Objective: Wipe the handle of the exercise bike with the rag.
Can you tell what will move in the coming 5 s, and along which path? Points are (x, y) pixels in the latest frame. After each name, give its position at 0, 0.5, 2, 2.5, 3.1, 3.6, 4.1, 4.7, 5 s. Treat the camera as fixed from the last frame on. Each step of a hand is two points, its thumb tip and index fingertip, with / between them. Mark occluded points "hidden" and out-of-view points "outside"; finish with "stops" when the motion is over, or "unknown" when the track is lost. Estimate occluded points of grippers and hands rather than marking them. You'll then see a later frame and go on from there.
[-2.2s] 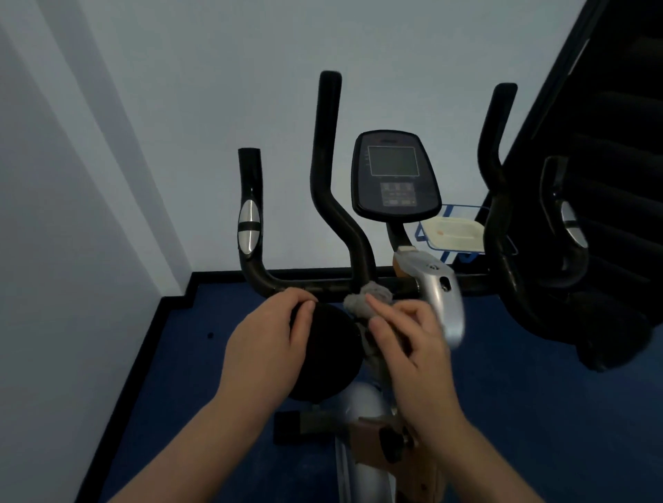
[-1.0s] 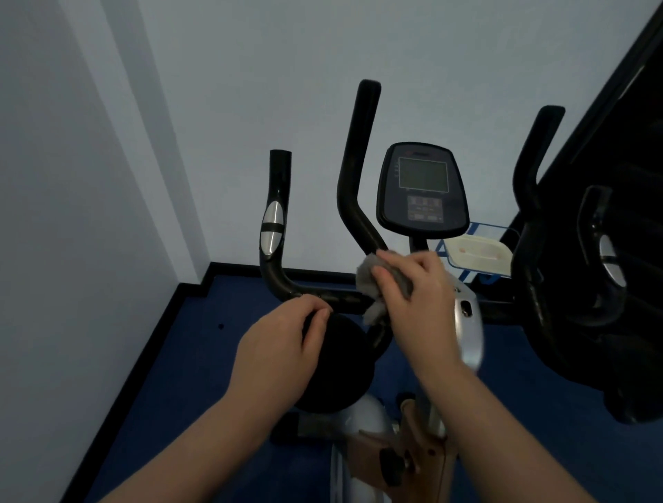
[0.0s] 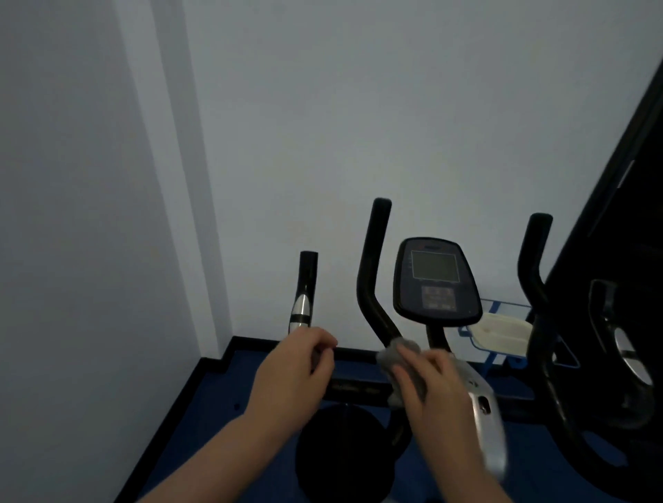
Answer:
gray rag: (398, 361) (372, 309) (363, 207) (363, 199) (371, 229) (376, 242) (377, 257) (385, 260) (372, 280)
left hand: (330, 350)/(340, 345) (320, 263)/(322, 239) (326, 264)/(326, 253) stops
right hand: (394, 373)/(391, 348) (376, 304)/(373, 299) (370, 218)/(361, 215) (364, 203)/(361, 200) (370, 236)/(363, 216) (381, 232)/(391, 218) (381, 247)/(380, 247) (388, 246)/(389, 248) (370, 283)/(364, 272)

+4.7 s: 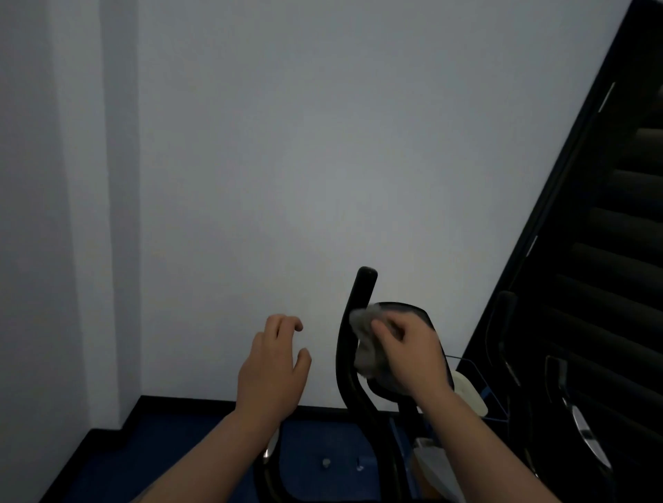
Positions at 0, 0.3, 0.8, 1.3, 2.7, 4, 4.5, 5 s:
gray rag: (369, 337) (357, 363) (347, 359) (345, 355) (351, 309) (350, 284) (349, 279) (356, 280)
right hand: (373, 321)/(373, 322) (354, 365)/(350, 354) (350, 365)/(341, 343) (333, 351)/(336, 352) (356, 312)/(351, 292) (350, 298)/(344, 284) (348, 282)/(349, 271) (348, 285)/(351, 274)

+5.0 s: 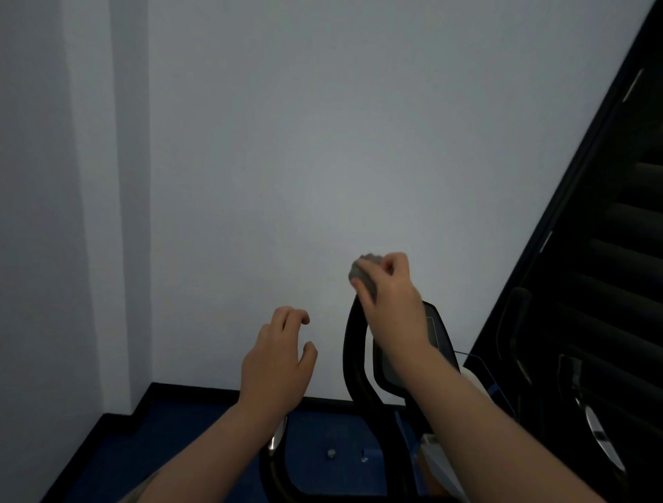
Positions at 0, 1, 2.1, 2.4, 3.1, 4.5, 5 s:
gray rag: (365, 273) (374, 315) (379, 287) (357, 326) (351, 332) (358, 359) (352, 340)
right hand: (356, 278)/(360, 266) (376, 309)/(380, 294) (382, 293)/(384, 274) (364, 329)/(358, 315) (350, 351)/(342, 341) (356, 361)/(354, 345) (352, 346)/(345, 326)

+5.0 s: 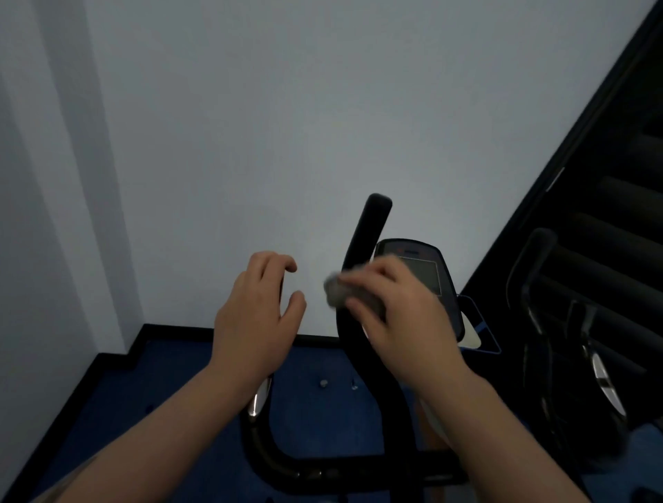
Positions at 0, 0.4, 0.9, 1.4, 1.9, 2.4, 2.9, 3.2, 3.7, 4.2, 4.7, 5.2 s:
gray rag: (347, 292) (349, 369) (364, 318) (371, 283) (380, 272) (370, 268) (339, 279) (353, 276) (365, 334) (381, 376) (406, 431) (423, 488)
left hand: (299, 290)/(296, 271) (299, 290)/(298, 272) (298, 291)/(297, 272) (297, 291)/(297, 272) (297, 290)/(297, 273) (297, 291)/(296, 274) (298, 290)/(295, 270) (297, 290)/(296, 272) (303, 295)/(291, 253) (344, 417)/(344, 370) (360, 478)/(361, 469) (336, 483)/(330, 446)
right hand: (347, 299)/(338, 276) (347, 375)/(326, 363) (365, 316)/(352, 301) (369, 286)/(363, 267) (382, 266)/(380, 250) (366, 266)/(370, 250) (335, 281)/(327, 267) (349, 279)/(340, 262) (366, 330)/(351, 315) (383, 382)/(368, 359) (406, 443)/(397, 411) outside/(419, 470)

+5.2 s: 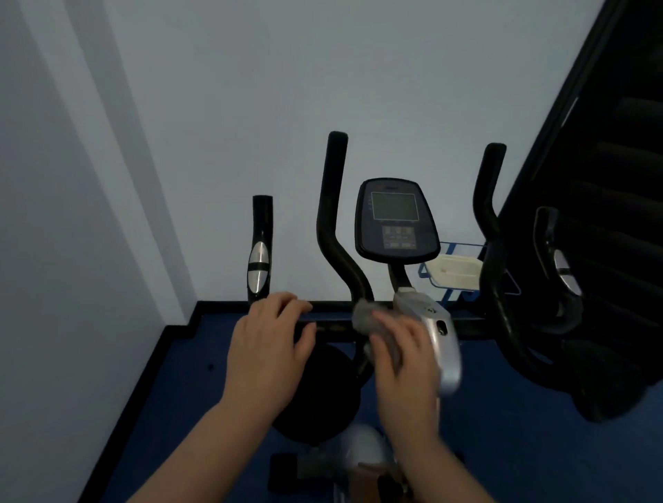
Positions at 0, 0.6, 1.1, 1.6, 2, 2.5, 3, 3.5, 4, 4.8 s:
gray rag: (372, 325) (383, 326) (393, 310) (392, 315) (442, 293) (422, 297) (418, 307) (412, 304) stops
left hand: (311, 325)/(309, 307) (328, 326)/(322, 307) (329, 331)/(327, 326) (316, 349)/(323, 335) (317, 358)/(327, 338) (314, 357)/(325, 334) (313, 360)/(326, 335) (325, 349)/(329, 338) (324, 353)/(327, 344) (333, 331)/(331, 327)
right hand: (369, 339)/(368, 313) (383, 334)/(375, 312) (396, 310)/(393, 290) (391, 320)/(386, 300) (443, 300)/(441, 275) (434, 299)/(421, 283) (423, 322)/(415, 298) (424, 305)/(411, 294) (429, 294)/(418, 288) (427, 302)/(413, 292)

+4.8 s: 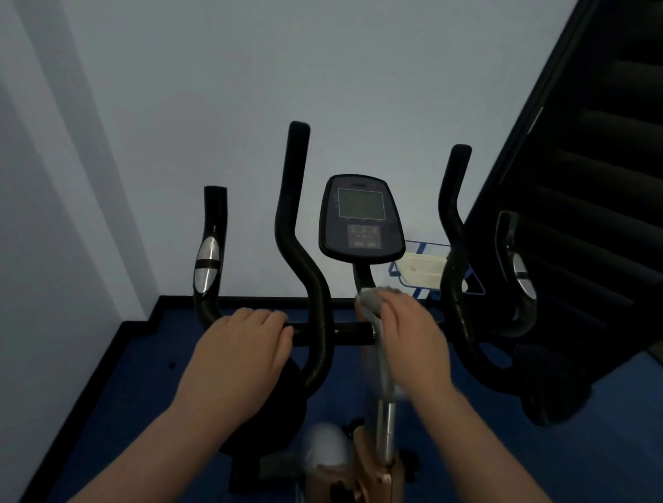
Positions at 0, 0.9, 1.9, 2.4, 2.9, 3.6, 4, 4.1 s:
gray rag: (375, 304) (348, 302) (319, 371) (326, 338) (330, 311) (260, 313) (242, 333) (255, 334)
left hand: (285, 335)/(283, 331) (284, 327)/(283, 320) (269, 337)/(275, 319) (271, 334)/(274, 321) (268, 321)/(275, 298) (249, 319)/(253, 280) (199, 281)/(210, 268) (200, 275)/(216, 258)
right hand: (386, 305)/(373, 294) (346, 318)/(340, 295) (315, 402)/(311, 364) (333, 362)/(326, 328) (320, 326)/(321, 295) (273, 289)/(256, 276) (241, 334)/(248, 318) (257, 323)/(261, 310)

